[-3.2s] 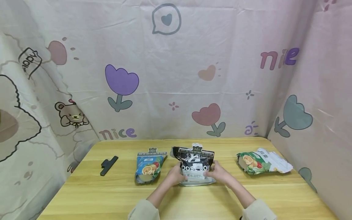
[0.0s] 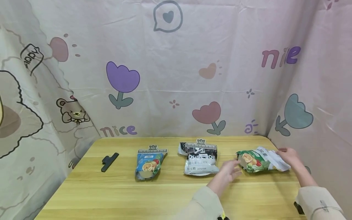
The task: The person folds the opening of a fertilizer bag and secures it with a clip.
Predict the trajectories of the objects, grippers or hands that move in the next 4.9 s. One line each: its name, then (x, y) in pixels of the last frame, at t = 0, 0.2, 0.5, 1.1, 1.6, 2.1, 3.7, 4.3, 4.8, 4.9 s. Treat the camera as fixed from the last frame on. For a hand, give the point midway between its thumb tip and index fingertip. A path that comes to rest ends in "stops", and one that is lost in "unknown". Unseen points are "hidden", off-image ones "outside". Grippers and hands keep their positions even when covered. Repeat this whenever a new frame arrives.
green and white fertilizer bag: (263, 160) (263, 160) (263, 160) (259, 156) (251, 151) (248, 153) (249, 157) stops
left hand: (237, 163) (244, 166) (249, 166) (245, 168) (246, 175) unknown

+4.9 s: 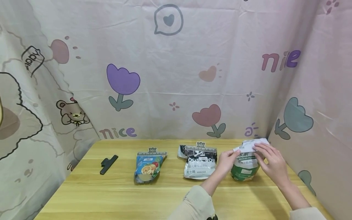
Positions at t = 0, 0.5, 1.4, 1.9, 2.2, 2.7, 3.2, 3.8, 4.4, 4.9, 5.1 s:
left hand: (239, 152) (240, 149) (244, 154) (245, 157) stops
right hand: (253, 153) (253, 153) (253, 155) (249, 157) (248, 159) (249, 159) (250, 157) (257, 157) (260, 156) (263, 155) (264, 156)

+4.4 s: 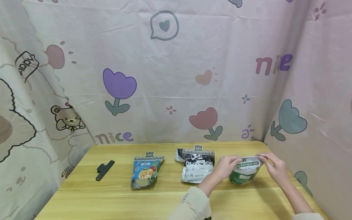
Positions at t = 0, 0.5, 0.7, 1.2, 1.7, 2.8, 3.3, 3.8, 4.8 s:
left hand: (241, 160) (241, 160) (241, 160) (241, 162) (240, 161) (246, 162) (242, 161) (241, 161) (153, 135)
right hand: (257, 158) (259, 157) (261, 157) (258, 159) (258, 160) (251, 163) (256, 159) stops

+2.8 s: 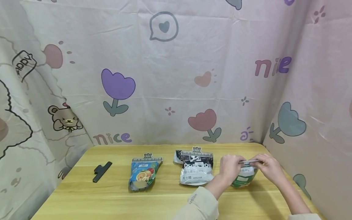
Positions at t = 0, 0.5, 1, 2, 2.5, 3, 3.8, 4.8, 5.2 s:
black bag clip: (102, 171) (102, 171) (102, 171) (102, 171) (106, 168) (104, 169) (120, 146) (191, 144) (212, 144)
left hand: (245, 164) (241, 164) (240, 163) (151, 137) (96, 163) (94, 170) (111, 143) (183, 143) (206, 142)
right hand: (249, 165) (255, 161) stops

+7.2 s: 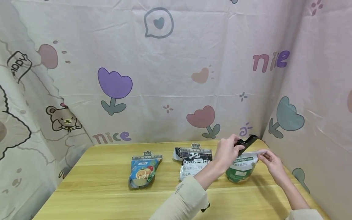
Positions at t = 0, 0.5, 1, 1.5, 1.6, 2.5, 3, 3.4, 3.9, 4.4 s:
black bag clip: (246, 144) (247, 149) (244, 142) (243, 142) (243, 142) (251, 150) (237, 156) (236, 155) (245, 152) (246, 152)
left hand: (241, 144) (241, 148) (239, 142) (238, 142) (239, 142) (246, 154) (254, 156) (251, 157) (230, 157) (233, 172)
right hand: (256, 156) (256, 156) (255, 156) (255, 156) (255, 156) (256, 155) (257, 153) (256, 153) (253, 156) (248, 167)

